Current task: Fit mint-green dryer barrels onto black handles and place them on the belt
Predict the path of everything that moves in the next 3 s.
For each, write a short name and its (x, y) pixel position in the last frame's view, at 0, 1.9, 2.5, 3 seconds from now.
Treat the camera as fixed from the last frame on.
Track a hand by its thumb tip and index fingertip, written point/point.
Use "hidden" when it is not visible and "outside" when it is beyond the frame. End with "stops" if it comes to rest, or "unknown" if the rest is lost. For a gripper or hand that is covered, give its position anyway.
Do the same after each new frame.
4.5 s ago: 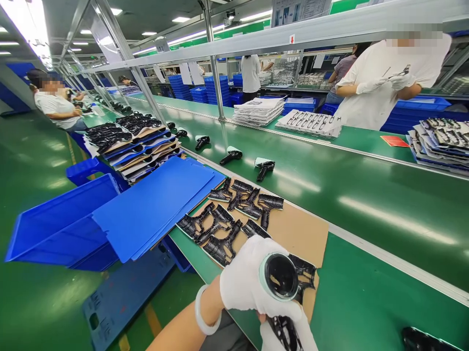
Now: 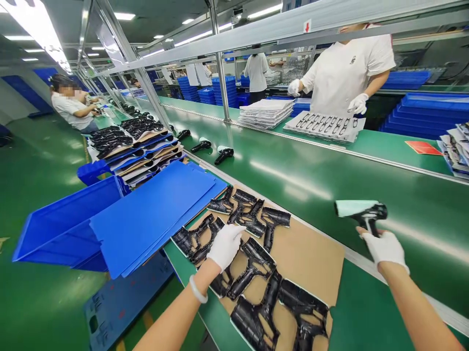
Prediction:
mint-green and black dryer housing: (361, 213) (329, 229) stops
mint-green and black dryer housing: hidden (262, 295) (264, 303) (258, 305)
right hand: (356, 227)/(363, 233) (289, 314)/(289, 313) (294, 312)/(290, 289) (287, 309)/(283, 282)

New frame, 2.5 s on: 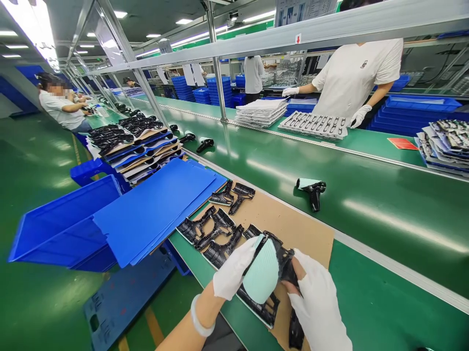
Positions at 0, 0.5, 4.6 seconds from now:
mint-green and black dryer housing: (267, 268) (262, 271) (286, 296)
left hand: (258, 246)/(270, 237) (257, 246)/(268, 239) (293, 319)/(270, 245)
right hand: (292, 275)/(288, 257) (286, 275)/(282, 253) (272, 260)/(270, 265)

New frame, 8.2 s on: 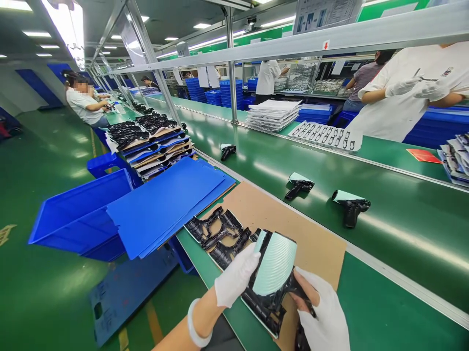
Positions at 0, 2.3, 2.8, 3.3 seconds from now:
mint-green and black dryer housing: (276, 268) (294, 312) (302, 332) (297, 339)
left hand: (263, 250)/(276, 242) (259, 276)/(276, 267) outside/(275, 262) outside/(284, 269)
right hand: (300, 290)/(294, 272) (259, 337)/(254, 330) unknown

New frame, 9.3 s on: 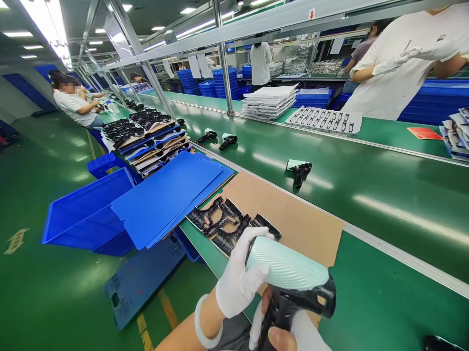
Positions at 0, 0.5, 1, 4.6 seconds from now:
mint-green and black dryer housing: (289, 277) (299, 290) (310, 297) (281, 164)
mint-green and black dryer shell half: (229, 244) (229, 244) (229, 244) (201, 244)
left hand: (268, 267)/(267, 233) (287, 299)/(275, 240) (299, 315)/(280, 246) (191, 237)/(191, 233)

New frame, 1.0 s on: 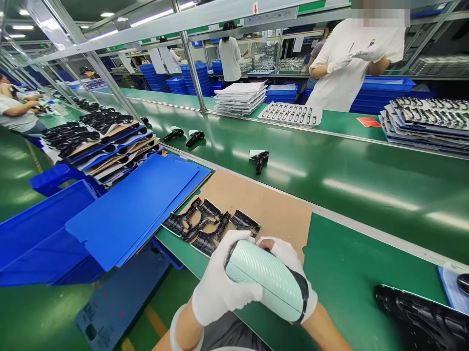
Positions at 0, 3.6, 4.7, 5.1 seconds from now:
mint-green and black dryer housing: (266, 280) (234, 158) stops
mint-green and black dryer shell half: (209, 244) (178, 249) (198, 256) (207, 259)
mint-green and black dryer shell half: (244, 223) hidden (228, 252) (226, 254)
left hand: (265, 297)/(250, 236) (167, 245)/(167, 240) (207, 237)/(227, 227) (219, 244)/(230, 240)

